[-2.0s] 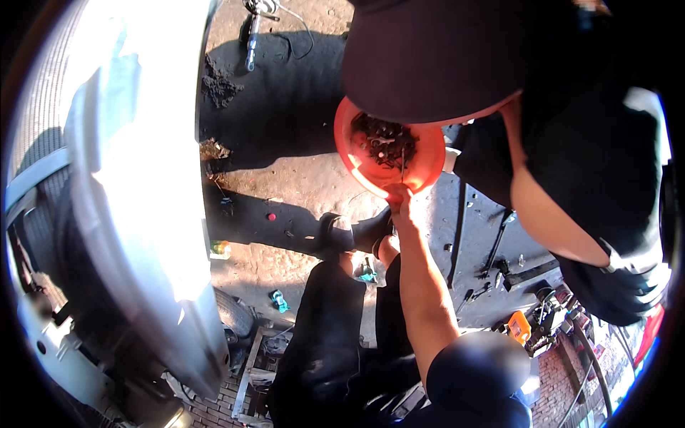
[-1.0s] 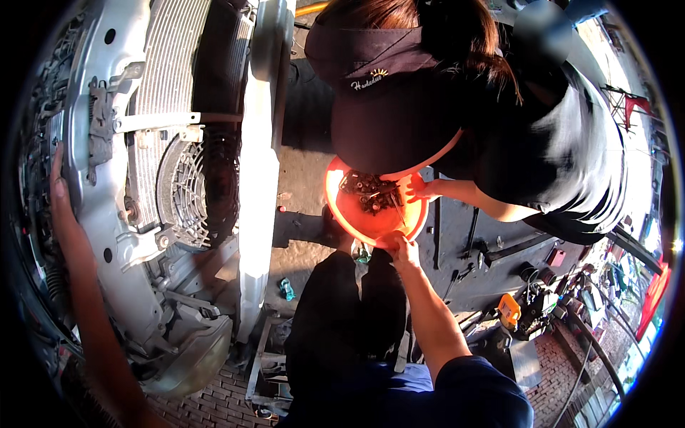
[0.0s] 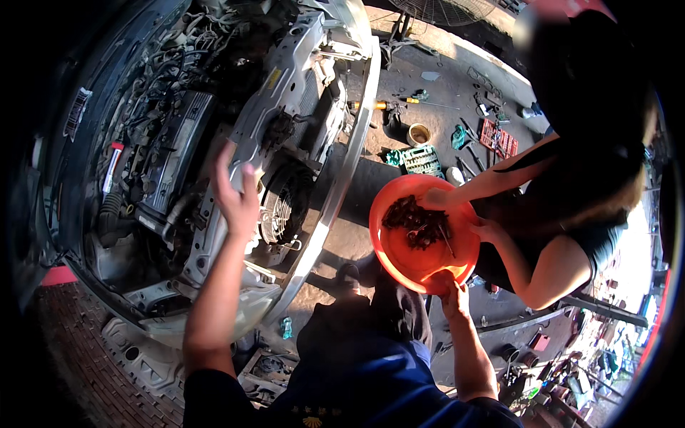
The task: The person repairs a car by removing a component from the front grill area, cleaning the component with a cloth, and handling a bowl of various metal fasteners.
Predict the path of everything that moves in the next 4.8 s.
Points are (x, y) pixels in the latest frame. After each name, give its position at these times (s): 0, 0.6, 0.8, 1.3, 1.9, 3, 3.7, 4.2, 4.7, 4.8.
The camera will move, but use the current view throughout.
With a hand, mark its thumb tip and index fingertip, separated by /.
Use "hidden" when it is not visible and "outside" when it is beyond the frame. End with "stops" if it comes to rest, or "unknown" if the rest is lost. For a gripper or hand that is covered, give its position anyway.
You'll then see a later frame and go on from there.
red plastic bowl of metal fasteners: (425, 233) (427, 184) (414, 165) (279, 128) (163, 173) (177, 183) stops
left hand: (250, 165)/(230, 144) (399, 234)/(399, 222) (382, 234)/(382, 228) (272, 233)/(269, 218) (159, 244)/(165, 235) (174, 320)/(165, 317) stops
right hand: (450, 279)/(441, 277) (465, 247)/(467, 234) (471, 221)/(471, 203) (394, 133)/(378, 125) (203, 142)/(198, 144) (182, 154)/(174, 155) (163, 178)/(157, 175) (167, 187)/(160, 189) (170, 189)/(168, 189) (172, 197)/(164, 206)

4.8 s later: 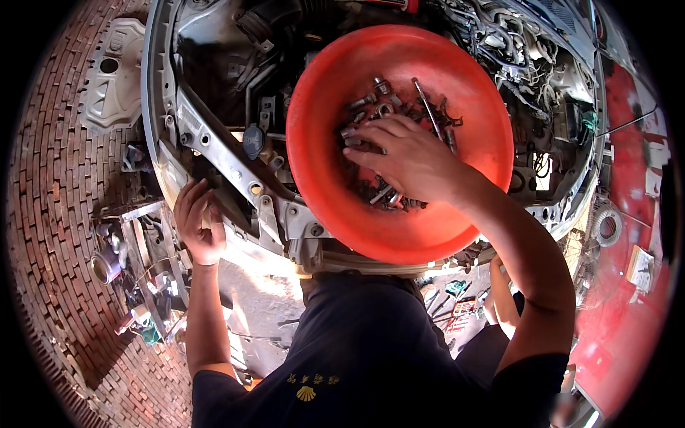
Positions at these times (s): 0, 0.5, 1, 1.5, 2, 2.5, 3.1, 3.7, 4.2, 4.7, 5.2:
small ratchet wrench with dark red handle: (396, 199) (396, 199) (396, 199) (396, 199) (400, 179) (383, 138) (367, 126) (367, 126) (367, 126) (367, 126) hidden
left hand: (214, 205)/(212, 192) (213, 205)/(211, 194) (213, 205)/(211, 193) (213, 204)/(211, 192) (212, 205)/(210, 192) (211, 205)/(209, 192) (211, 206)/(209, 191) (212, 204)/(211, 190) (208, 206)/(208, 187) (380, 303)/(397, 286) (446, 235)/(479, 193)
right hand: (385, 159)/(367, 145) (398, 169)/(387, 158) (382, 124)/(361, 101) (397, 133)/(402, 119) (403, 175)/(407, 153) (414, 137)/(422, 129) (376, 154)/(372, 141) (382, 149)/(379, 141) (452, 166)/(449, 152) (476, 317)/(471, 314) (445, 285)/(439, 277)

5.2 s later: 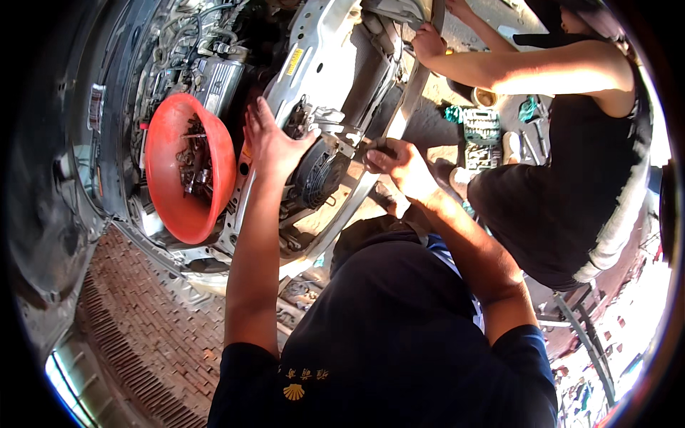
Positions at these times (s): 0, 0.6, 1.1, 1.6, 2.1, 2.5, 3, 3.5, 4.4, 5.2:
left hand: (312, 131)/(258, 97) (301, 137)/(296, 116) (296, 131)/(295, 117) (299, 131)/(297, 117) (299, 130)/(297, 117) (303, 132)/(300, 120) (302, 135)/(298, 122) (303, 132)/(300, 119) (298, 134)/(296, 122) (300, 134)/(297, 123)
right hand: (371, 154)/(368, 152) (321, 140)/(327, 131) (314, 137)/(324, 129) (313, 134)/(324, 122) (316, 104)/(318, 102) (313, 94)/(313, 93) (332, 83)/(321, 87) (348, 100)/(344, 102) (314, 135)/(325, 126) (313, 135)/(330, 137)

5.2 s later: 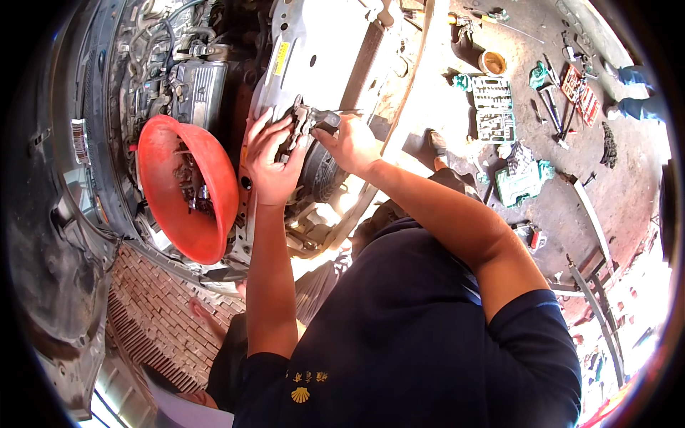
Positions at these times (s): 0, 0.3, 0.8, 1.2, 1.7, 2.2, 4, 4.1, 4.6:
metal hood latch: (299, 122) (301, 123) (300, 122) (304, 119) (313, 119) (304, 116) (307, 120) (301, 116) (306, 119)
left hand: (299, 138)/(294, 127) (300, 138)/(295, 127) (297, 137)/(293, 127) (292, 134)/(288, 126) (302, 133)/(291, 129) (305, 133)/(292, 128) (304, 131)/(293, 124) (298, 135)/(280, 114) (306, 133)/(295, 120)
right hand: (315, 133)/(333, 131) (315, 129)/(331, 125) (319, 137)/(326, 126) (311, 137)/(322, 130) (306, 129)/(311, 126) (307, 133)/(313, 130) (306, 125)/(315, 122) (302, 125)/(314, 123) (299, 123)/(310, 123)

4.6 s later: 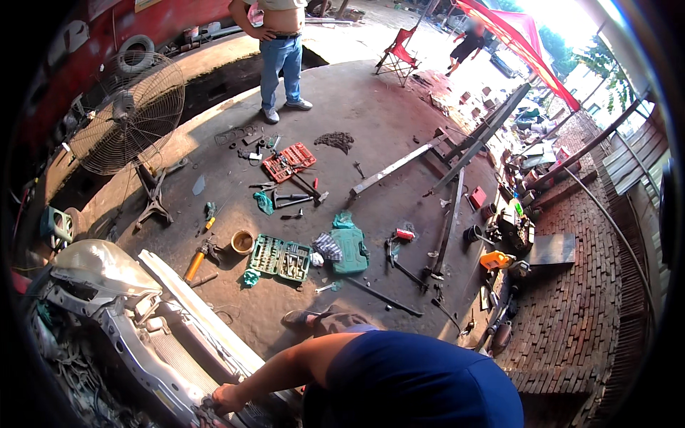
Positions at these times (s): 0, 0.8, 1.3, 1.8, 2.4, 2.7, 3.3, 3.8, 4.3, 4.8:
left hand: (213, 417)/(205, 417) (225, 419)/(214, 420) (283, 421)/(268, 424) outside (298, 425)/outside (304, 425)/outside outside outside outside outside
right hand: (221, 415)/(225, 409) (237, 370)/(226, 370) (191, 390)/(187, 389) outside outside outside outside outside outside outside

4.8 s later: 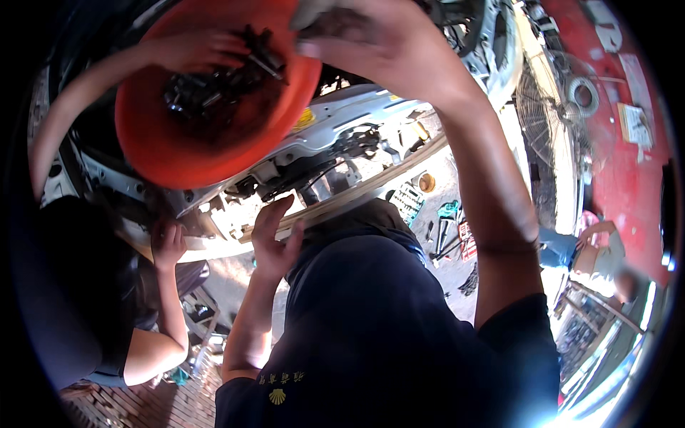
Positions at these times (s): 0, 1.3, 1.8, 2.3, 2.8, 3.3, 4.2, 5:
metal hood latch: (358, 142) (358, 142) (352, 141) (350, 142) (348, 145) (350, 143) (339, 140) (346, 136)
left hand: (302, 221)/(293, 199) (342, 158)/(326, 148) (343, 144)/(334, 139) (328, 137)/(327, 138) (327, 140)/(325, 141) (328, 142)/(325, 144) (317, 139)/(315, 145) (342, 123)/(318, 136)
right hand: (313, 51)/(303, 35) (368, 159)/(355, 154) (374, 166)/(356, 163) (375, 142)/(359, 144) (375, 146)/(361, 145) (377, 146)/(358, 142) (382, 153)/(360, 152) (375, 183)/(362, 188)

